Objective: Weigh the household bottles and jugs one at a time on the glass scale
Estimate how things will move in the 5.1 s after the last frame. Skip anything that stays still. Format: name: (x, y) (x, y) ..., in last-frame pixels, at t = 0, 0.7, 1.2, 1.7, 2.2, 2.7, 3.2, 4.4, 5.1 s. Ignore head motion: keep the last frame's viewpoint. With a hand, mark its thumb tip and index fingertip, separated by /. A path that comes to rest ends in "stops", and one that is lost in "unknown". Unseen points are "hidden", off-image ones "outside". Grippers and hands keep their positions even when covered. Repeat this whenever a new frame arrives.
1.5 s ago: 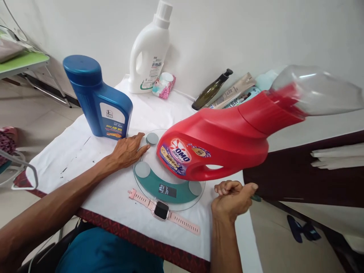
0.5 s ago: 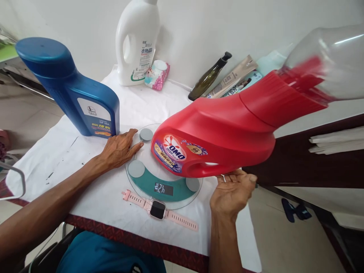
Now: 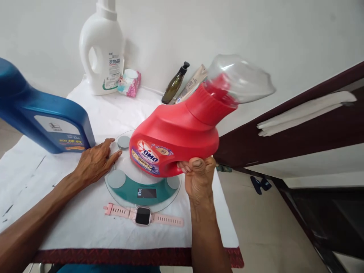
red OMO detergent jug: (179, 135) (234, 109) (213, 110) (207, 107) stops
blue motor oil bottle: (45, 121) (45, 121) (45, 121) (45, 121) (50, 125) (63, 123) (70, 59) (171, 133) (171, 133)
right hand: (191, 156)/(188, 167) (255, 110)/(240, 132) (223, 109)/(215, 122) unknown

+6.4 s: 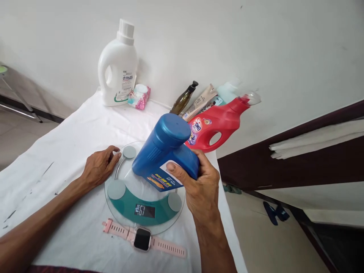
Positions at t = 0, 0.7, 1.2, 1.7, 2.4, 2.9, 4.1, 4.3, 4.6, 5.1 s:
blue motor oil bottle: (165, 158) (183, 112) stops
pink and teal wet wipes pack: (139, 97) (139, 97) (139, 97) (139, 101) (150, 108) (161, 115) (157, 170) stops
right hand: (168, 163)/(179, 154) (186, 106)/(194, 108) (165, 102)/(179, 90) (133, 95)/(145, 88) unknown

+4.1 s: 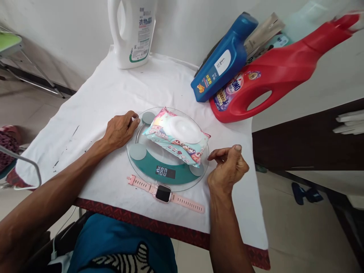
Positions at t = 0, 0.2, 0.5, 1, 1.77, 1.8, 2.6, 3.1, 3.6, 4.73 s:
pink and teal wet wipes pack: (178, 136) (178, 136) (178, 136) (178, 136) (175, 133) (176, 133) (208, 115) (216, 110) stops
white jug with green label: (133, 29) (133, 29) (133, 29) (133, 29) (133, 29) (133, 29) (133, 29) (133, 29) outside (213, 120)
right hand: (241, 143)/(217, 156) (241, 144)/(217, 156) (239, 144)/(216, 156) (234, 142)/(220, 152) (171, 142)/(187, 128) (173, 142)/(190, 128) (202, 91)/(226, 81) (112, 36)/(130, 28) outside/(109, 12) outside/(279, 139)

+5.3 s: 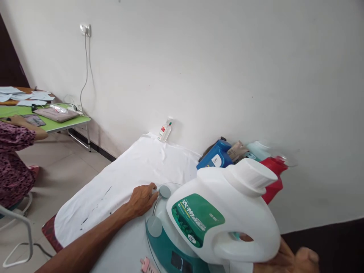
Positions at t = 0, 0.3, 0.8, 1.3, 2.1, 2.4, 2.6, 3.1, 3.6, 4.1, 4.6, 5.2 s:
white jug with green label: (222, 216) (223, 212) (223, 212) (223, 212) (225, 207) (245, 209) (307, 233) (321, 268) (294, 244) (297, 239) stops

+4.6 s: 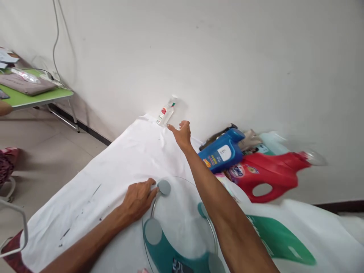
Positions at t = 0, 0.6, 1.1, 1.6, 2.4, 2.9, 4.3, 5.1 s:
small clear bottle with white cap: (167, 112) (168, 110) (173, 116) (227, 183) (211, 213) (211, 213) outside outside
right hand: (168, 124)/(179, 121) (161, 111)/(170, 111) (164, 119)/(173, 120) (206, 201)/(223, 192) (241, 270)/(233, 254) (239, 270)/outside (244, 268)/(274, 267) outside

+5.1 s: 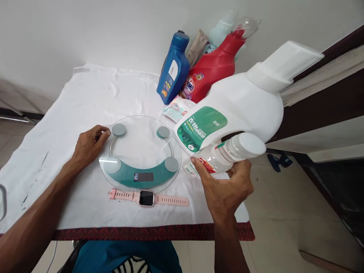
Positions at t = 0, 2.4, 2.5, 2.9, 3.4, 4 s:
blue motor oil bottle: (173, 70) (160, 64) (156, 55) (143, 76) (145, 113) (145, 115)
small clear bottle with white cap: (222, 157) (216, 149) stops
left hand: (109, 133)/(109, 134) (162, 67)/(155, 63) (160, 61)/(151, 54) (142, 91)/(131, 70) (141, 127)/(131, 111) (79, 108)/(91, 117)
right hand: (191, 157)/(219, 158) (174, 175)/(177, 180) (174, 175)/(178, 180) (172, 175)/(177, 180) (160, 174)/(167, 187) (165, 170)/(173, 186)

